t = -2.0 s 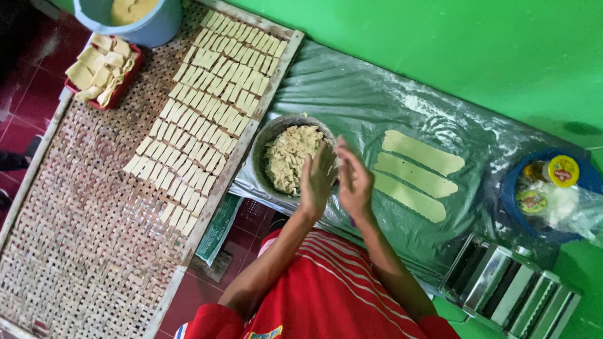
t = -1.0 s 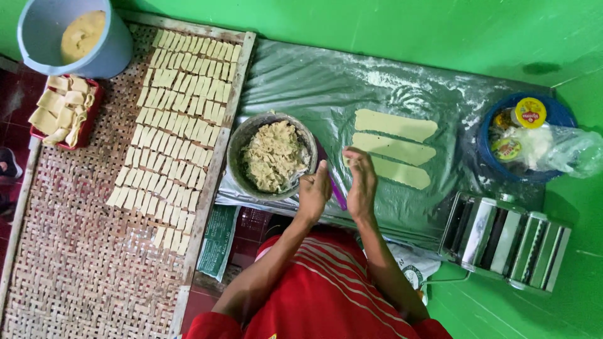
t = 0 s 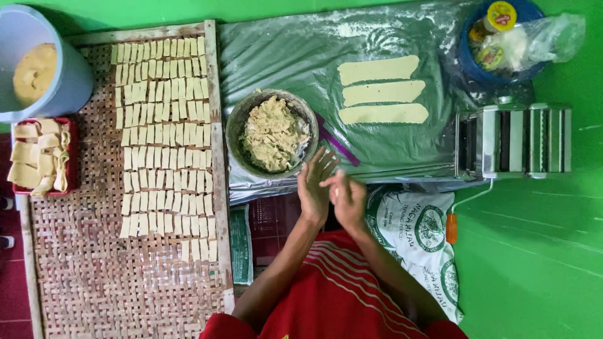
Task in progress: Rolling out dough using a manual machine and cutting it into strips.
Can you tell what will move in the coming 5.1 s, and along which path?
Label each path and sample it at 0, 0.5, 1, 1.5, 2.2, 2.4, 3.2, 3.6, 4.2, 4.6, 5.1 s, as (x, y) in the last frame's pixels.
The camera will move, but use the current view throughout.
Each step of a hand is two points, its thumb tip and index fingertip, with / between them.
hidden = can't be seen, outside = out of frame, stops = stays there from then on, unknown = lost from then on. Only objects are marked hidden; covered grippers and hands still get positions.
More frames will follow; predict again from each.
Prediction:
piece of pale yellow dough: hidden (321, 185) (321, 185) (322, 185) (306, 191) (308, 184) (325, 177) (312, 174) (362, 175) (398, 189) (450, 200)
left hand: (304, 165)/(324, 147) (324, 178)/(324, 159) (280, 156)/(292, 185) (276, 165)/(325, 143) (285, 164)/(322, 149) (285, 167)/(323, 151) (331, 189)/(330, 177) (319, 179)/(314, 173) (350, 171)/(352, 158) (400, 192)/(402, 158) (443, 207)/(444, 175)
right hand: (342, 177)/(327, 186) (319, 196)/(325, 160) (342, 183)/(338, 163) (328, 176)/(333, 148) (296, 196)/(310, 151) (298, 185)/(307, 145) (356, 148)/(343, 139) (323, 193)/(323, 177) (368, 184)/(369, 170) (390, 216)/(408, 166) (443, 223)/(463, 172)

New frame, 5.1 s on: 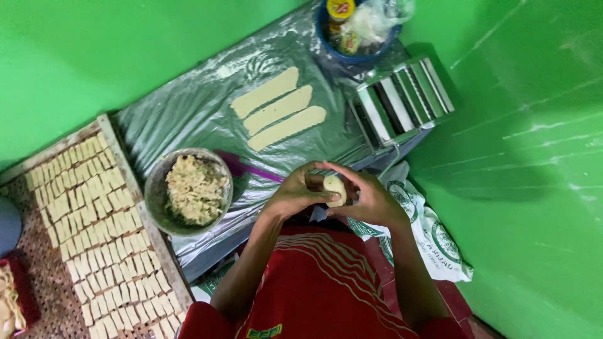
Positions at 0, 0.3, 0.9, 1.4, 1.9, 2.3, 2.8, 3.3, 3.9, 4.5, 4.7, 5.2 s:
piece of pale yellow dough: (334, 190) (369, 186) (386, 188) (372, 177) (362, 137) (344, 113) (354, 108) (370, 111) (379, 93) (376, 94) (377, 93) (372, 93)
pasta machine crank with orange grip: (376, 201) (376, 201) (376, 201) (376, 201) (376, 201) (376, 201) (376, 201) (376, 201) (376, 201) (364, 185) (379, 183) (423, 161)
left hand: (334, 197)/(332, 167) (359, 180)/(363, 183) (381, 197)/(382, 186) (363, 171)/(367, 172) (348, 132)/(355, 127) (330, 108)/(340, 108) (350, 108)/(354, 108) (360, 113)/(363, 101) (377, 104)/(381, 76) (379, 107)/(379, 83) (380, 105)/(379, 83) (372, 105)/(376, 80)
right hand: (328, 216)/(326, 163) (357, 205)/(364, 167) (375, 204)/(390, 168) (359, 187)/(375, 160) (370, 141)/(373, 126) (348, 119)/(354, 109) (369, 113)/(364, 104) (377, 112)/(377, 108) (375, 92)/(381, 92) (350, 176)/(359, 178) (362, 171)/(367, 179) (403, 151)/(407, 153)

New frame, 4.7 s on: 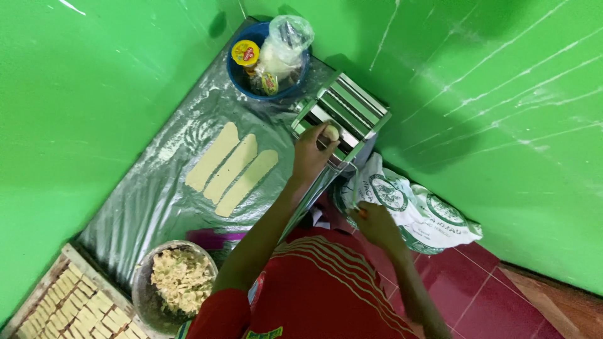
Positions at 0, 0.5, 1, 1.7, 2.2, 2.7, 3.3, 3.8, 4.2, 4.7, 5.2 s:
piece of pale yellow dough: (331, 133) (325, 136) (332, 138) (332, 137) (332, 133) (334, 143) (329, 141) (306, 168) (301, 168) stops
pasta machine crank with orange grip: (368, 218) (401, 183) (383, 186) (368, 223) (411, 167) (368, 202) (375, 216) (403, 170) (361, 197) (374, 213) (405, 162)
left hand: (338, 142)/(329, 122) (331, 145)/(323, 123) (338, 145)/(327, 122) (341, 143)/(328, 123) (341, 140)/(330, 117) (306, 155)/(303, 145) (317, 156)/(311, 156) (309, 161)/(308, 167) (304, 163)/(307, 170) (300, 170)/(304, 175) (297, 172)/(301, 175)
right hand: (348, 210)/(357, 213) (380, 176)/(384, 173) (368, 168)/(378, 183) (348, 218)/(360, 223) (396, 156)/(397, 155) (357, 193)/(366, 196) (359, 206)/(372, 218) (390, 161)/(395, 167) (353, 198)/(359, 201) (355, 203)/(363, 216) (391, 157)/(395, 160)

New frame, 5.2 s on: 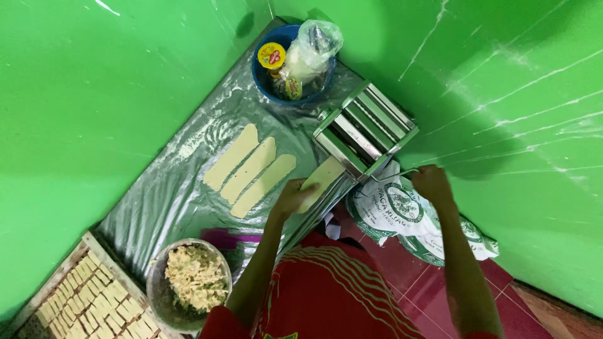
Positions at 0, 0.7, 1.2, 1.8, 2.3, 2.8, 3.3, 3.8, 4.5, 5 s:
piece of pale yellow dough: (319, 184) (322, 181) (323, 187) (315, 205) (299, 202) (286, 202) (285, 193) (284, 187) (271, 206) (271, 206)
purple knife: (239, 238) (239, 238) (239, 238) (239, 238) (239, 238) (239, 238) (239, 238) (239, 238) (239, 238) (228, 260)
pasta machine crank with orange grip: (426, 180) (387, 211) (399, 206) stops
left hand: (318, 185)/(321, 188) (310, 197)/(305, 196) (312, 200)/(309, 205) (303, 227)/(301, 232) (278, 227)/(278, 232) (264, 220)/(257, 216) (262, 218)/(254, 219) (255, 213)/(253, 216) (252, 231)/(252, 230) (247, 287)/(249, 286)
right hand: (411, 174)/(416, 178) (366, 208)/(378, 209) (366, 200)/(351, 208) (343, 174)/(328, 172) (331, 169)/(320, 163) (308, 182)/(312, 173) (309, 163)/(309, 158) (304, 159)/(307, 152) (287, 212)/(282, 207) (245, 258)/(237, 245)

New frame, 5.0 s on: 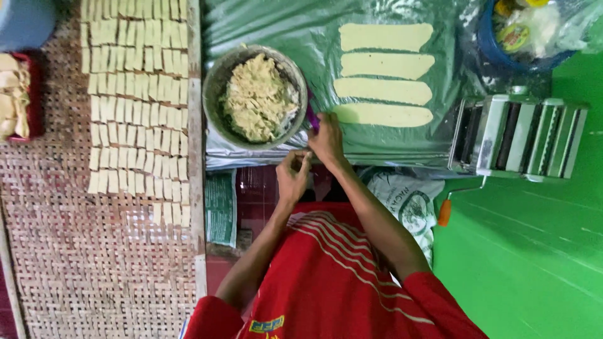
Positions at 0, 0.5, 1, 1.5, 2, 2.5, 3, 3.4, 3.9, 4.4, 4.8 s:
purple knife: (313, 119) (346, 122) (343, 122) (343, 121) (369, 142) (436, 133) (434, 127) (436, 124) (437, 122) (459, 135) (453, 132)
left hand: (309, 155)/(308, 156) (328, 128)/(326, 122) (339, 121)/(339, 111) (339, 119)/(338, 112) (304, 139)/(304, 133) (282, 133)/(281, 124) (417, 133)/(428, 119) (427, 137)/(431, 110) (429, 134)/(434, 108) (434, 128)/(446, 111) (437, 115)/(441, 107)
right hand: (311, 131)/(318, 114) (346, 146)/(347, 140) (343, 149)/(346, 148) (338, 150)/(343, 150) (366, 170)/(358, 170) (430, 154)/(433, 151) (427, 154)/(433, 150) (423, 155)/(435, 147) (421, 154)/(435, 145) (442, 157)/(438, 160) (438, 156)/(429, 157)

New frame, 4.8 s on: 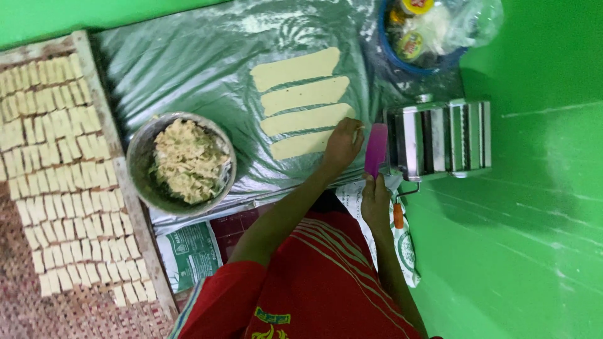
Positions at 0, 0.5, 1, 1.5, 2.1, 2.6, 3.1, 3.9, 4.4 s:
purple knife: (376, 153) (274, 135) (265, 137) (264, 139) (265, 135) (278, 167) (355, 137) (360, 121) (362, 120)
left hand: (361, 136)/(362, 128) (251, 154)/(262, 151) (258, 143)/(251, 133) (260, 145)/(257, 130) (261, 137)/(259, 129) (261, 166)/(261, 163) (186, 190)/(186, 187) (298, 155)/(304, 141) (354, 132)/(360, 116)
right hand: (371, 176)/(365, 177) (280, 157)/(283, 158) (270, 164)/(276, 159) (269, 164)/(275, 161) (266, 160)/(273, 160) (281, 193)/(282, 189) (351, 158)/(352, 159) (362, 140)/(364, 143) (361, 140)/(364, 141)

